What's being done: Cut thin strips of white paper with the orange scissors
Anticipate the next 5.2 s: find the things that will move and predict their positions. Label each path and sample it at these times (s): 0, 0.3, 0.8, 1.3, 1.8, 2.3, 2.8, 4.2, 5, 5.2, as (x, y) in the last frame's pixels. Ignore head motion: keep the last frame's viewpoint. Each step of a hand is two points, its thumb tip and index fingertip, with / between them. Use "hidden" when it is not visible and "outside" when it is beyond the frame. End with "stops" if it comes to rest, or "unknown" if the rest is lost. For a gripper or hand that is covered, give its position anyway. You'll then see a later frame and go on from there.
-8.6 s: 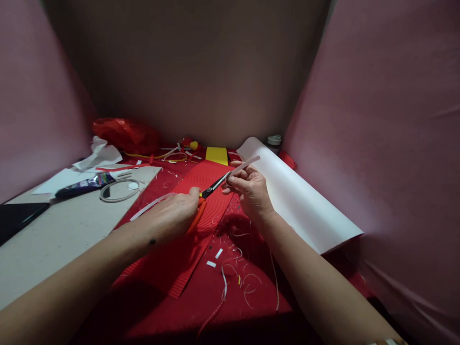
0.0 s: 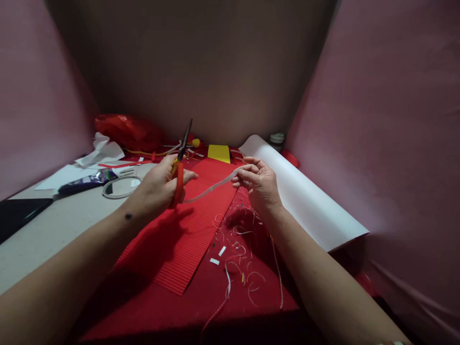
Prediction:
orange-handled scissors: (180, 160) (192, 173) (191, 175) (193, 175) (223, 210) (197, 186) hidden (206, 190) (195, 172) (197, 175)
thin white paper strip: (203, 194) (209, 191) (204, 193) (200, 199) (214, 191) (204, 190) (117, 220) (129, 218) (208, 187) (209, 189)
left hand: (201, 175)/(196, 170) (210, 197)/(205, 179) (199, 195)/(198, 183) (195, 185)/(196, 172) (212, 216)/(223, 200) (199, 199)/(199, 191) unknown
right hand: (241, 169)/(248, 161) (244, 168)/(251, 161) (239, 170)/(247, 163) (235, 176)/(243, 165) (233, 177)/(242, 166) (244, 171)/(252, 164) (239, 173)/(248, 164) (230, 178)/(239, 166) (233, 176)/(240, 165) (234, 175)/(240, 165)

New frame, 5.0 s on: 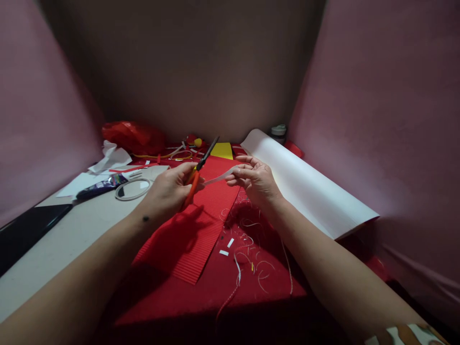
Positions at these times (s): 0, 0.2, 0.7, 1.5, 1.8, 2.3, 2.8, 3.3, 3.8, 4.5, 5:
orange-handled scissors: (198, 169) (199, 172) (199, 172) (192, 171) (190, 173) (187, 171) (180, 166) (170, 161) (169, 159) (170, 157) (120, 140)
thin white paper strip: (211, 182) (212, 184) (209, 188) (205, 186) (202, 183) (199, 181) (193, 179) (187, 175) (184, 176) (189, 175) (265, 94)
left hand: (205, 186)/(205, 175) (211, 190)/(204, 180) (210, 191)/(209, 176) (198, 190)/(200, 179) (196, 190)/(196, 180) (192, 189)/(192, 179) (185, 184)/(188, 175) (175, 181)/(178, 169) (177, 178)/(179, 167) (173, 169)/(174, 158) (144, 143)/(141, 137)
right hand: (235, 169)/(241, 159) (235, 168)/(241, 159) (223, 180)/(223, 172) (231, 174)/(233, 175) (234, 171)/(236, 171) (237, 169)/(238, 169) (245, 168)/(245, 166) (256, 164)/(256, 162) (245, 174)/(243, 174) (209, 174)/(205, 179) (254, 108)/(252, 103)

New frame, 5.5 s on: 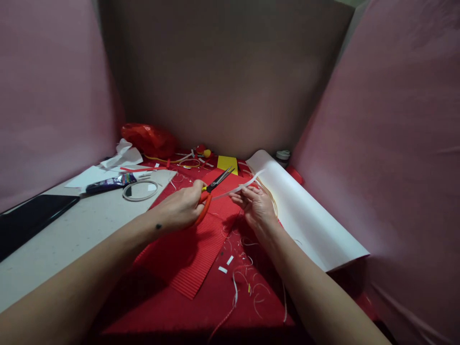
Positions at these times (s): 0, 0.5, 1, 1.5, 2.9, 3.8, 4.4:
orange-handled scissors: (208, 190) (213, 197) (217, 201) (217, 202) (217, 203) (209, 185) (205, 184)
left hand: (206, 200)/(206, 197) (211, 206)/(211, 205) (208, 209)/(211, 207) (206, 209)/(211, 206) (206, 213)/(211, 208) (212, 199)/(217, 186) (209, 201)/(213, 188)
right hand: (241, 187)/(244, 189) (242, 188)/(246, 192) (239, 190)/(242, 192) (239, 191)/(243, 193) (236, 194)/(238, 194) (240, 192)/(239, 194) (250, 185)/(250, 186)

